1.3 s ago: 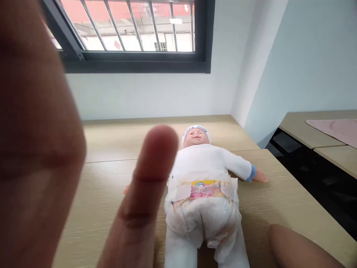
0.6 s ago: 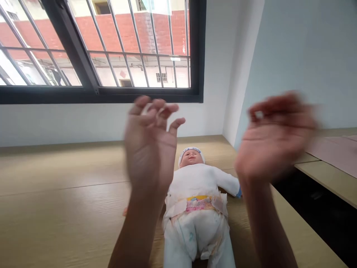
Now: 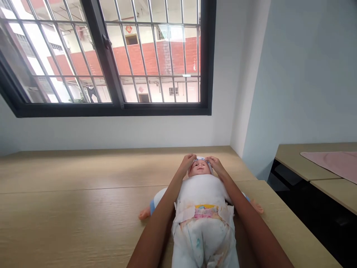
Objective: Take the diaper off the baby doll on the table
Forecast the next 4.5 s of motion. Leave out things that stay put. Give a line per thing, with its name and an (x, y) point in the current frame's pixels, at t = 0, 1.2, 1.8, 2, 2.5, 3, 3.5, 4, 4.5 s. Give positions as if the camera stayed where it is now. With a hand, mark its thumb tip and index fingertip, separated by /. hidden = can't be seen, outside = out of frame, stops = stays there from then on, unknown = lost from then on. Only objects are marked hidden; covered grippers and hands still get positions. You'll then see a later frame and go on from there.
white diaper with colorful waistband: (204, 229) (204, 229) (204, 229) (204, 229) (204, 229) (204, 229) (208, 238) (205, 226) (203, 229)
left hand: (197, 156)/(195, 161) (193, 152)/(196, 159) (194, 153)/(197, 160) (199, 160)/(201, 160) (195, 156)/(194, 158) (184, 185)/(176, 199) (199, 221)/(179, 227) (235, 257)/(232, 226) (235, 254)/(226, 233)
right hand: (206, 159)/(205, 161) (208, 159)/(205, 159) (207, 160)/(205, 159) (208, 160)/(207, 160) (208, 156)/(207, 156) (222, 181)/(226, 189) (218, 220)/(228, 219) (229, 213)/(232, 218) (218, 213)/(219, 218)

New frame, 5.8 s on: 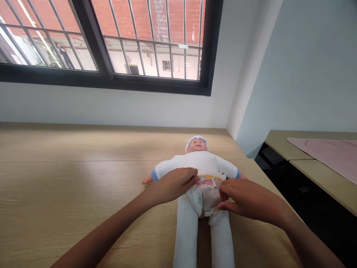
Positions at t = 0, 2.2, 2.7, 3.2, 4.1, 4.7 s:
right hand: (221, 206)/(227, 208) (208, 210)/(210, 217) (216, 213)/(215, 222) (213, 197)/(211, 197) (211, 222)/(204, 212) (206, 203)/(198, 208)

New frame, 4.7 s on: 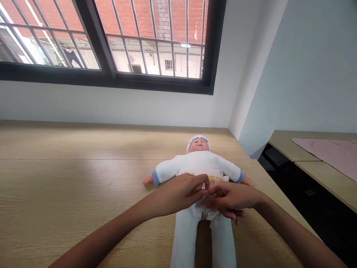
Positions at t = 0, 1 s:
left hand: (207, 191)/(203, 197) (175, 176)/(159, 186)
right hand: (208, 206)/(198, 210) (221, 177)/(223, 184)

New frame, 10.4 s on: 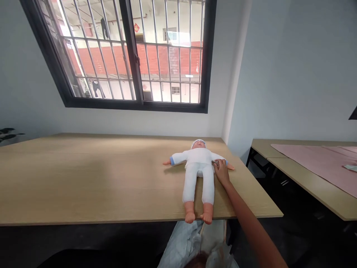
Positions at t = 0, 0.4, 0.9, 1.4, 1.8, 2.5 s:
right hand: (215, 164)/(213, 162) (206, 164)/(204, 157) (205, 167)/(205, 159) (213, 160)/(219, 157) (202, 222)/(203, 208) (206, 222)/(205, 216)

